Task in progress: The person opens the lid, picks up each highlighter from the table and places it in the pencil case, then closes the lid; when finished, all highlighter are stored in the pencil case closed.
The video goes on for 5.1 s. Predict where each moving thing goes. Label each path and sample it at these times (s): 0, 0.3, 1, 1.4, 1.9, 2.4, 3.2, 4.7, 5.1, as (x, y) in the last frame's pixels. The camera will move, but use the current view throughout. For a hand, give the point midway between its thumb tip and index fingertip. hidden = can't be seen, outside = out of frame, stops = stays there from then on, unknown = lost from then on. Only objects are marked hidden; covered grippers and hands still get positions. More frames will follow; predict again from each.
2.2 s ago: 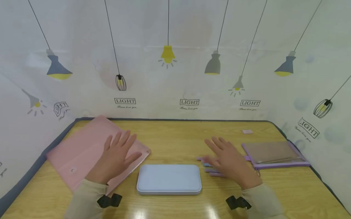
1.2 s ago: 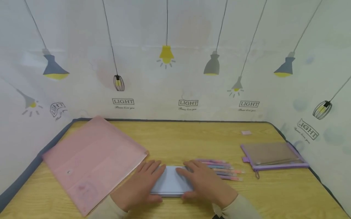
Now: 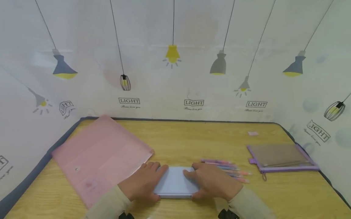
purple highlighter with pink tip: (216, 161) (216, 161) (216, 161) (216, 161) (216, 161) (216, 161) (216, 161) (226, 161) (195, 170)
left hand: (165, 178) (164, 179) (149, 181) (154, 185) (161, 188) (160, 187) (160, 187) (159, 188) (157, 189)
right hand: (187, 181) (187, 180) (193, 168) (196, 156) (197, 144) (196, 143) (217, 155) (227, 159) (200, 168)

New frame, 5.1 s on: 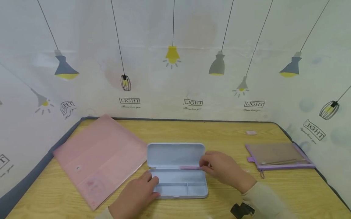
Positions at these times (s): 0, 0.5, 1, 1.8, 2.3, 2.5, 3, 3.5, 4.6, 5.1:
purple highlighter with pink tip: (195, 168) (180, 177) (179, 181) stops
pink highlighter: (220, 163) (220, 163) (220, 163) (220, 163) (220, 163) (220, 163) (220, 162) (219, 162) (206, 171) (185, 173)
right hand: (200, 166) (185, 173) (184, 177) (206, 165) (225, 155) (226, 156) (222, 159) (221, 158) (210, 167) (191, 170)

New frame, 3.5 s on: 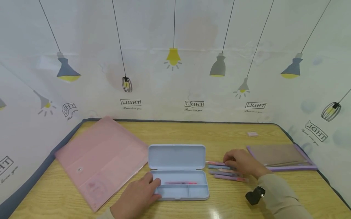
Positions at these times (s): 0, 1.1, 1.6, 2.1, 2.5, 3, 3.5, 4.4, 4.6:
pink highlighter: (220, 163) (207, 173) (186, 175) (184, 179) stops
right hand: (222, 160) (212, 169) (192, 171) (188, 175) (189, 175) (198, 172) (225, 165) stops

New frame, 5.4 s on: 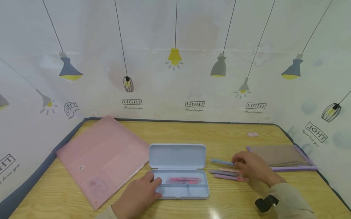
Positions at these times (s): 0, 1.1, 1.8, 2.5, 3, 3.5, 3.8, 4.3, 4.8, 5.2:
blue highlighter: (225, 162) (192, 175) (182, 178) stops
right hand: (230, 161) (201, 171) (191, 173) (190, 175) (198, 172) (221, 166) (230, 164) (238, 167) stops

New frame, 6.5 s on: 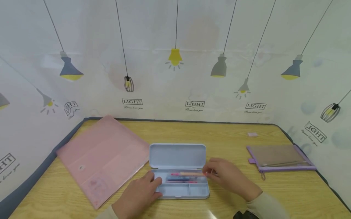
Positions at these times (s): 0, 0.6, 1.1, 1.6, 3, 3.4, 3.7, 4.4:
peach highlighter: (194, 174) (183, 177) (180, 177) stops
purple highlighter with pink tip: (231, 177) (231, 177) (231, 177) hidden (230, 177) (228, 174) (224, 167) (224, 166)
right hand: (203, 171) (192, 175) (195, 173) (208, 169) (233, 175) (232, 171) (228, 164) (228, 163)

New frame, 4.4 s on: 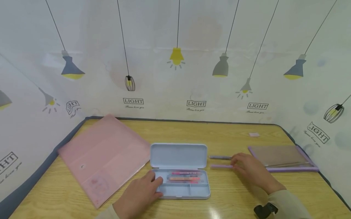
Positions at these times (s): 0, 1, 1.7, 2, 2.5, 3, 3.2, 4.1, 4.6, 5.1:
purple highlighter with pink tip: (225, 167) (206, 183) (174, 188) (170, 190) stops
right hand: (230, 164) (212, 178) (182, 184) (177, 184) (176, 186) (202, 168) (217, 159) (229, 156) (228, 158) (233, 162)

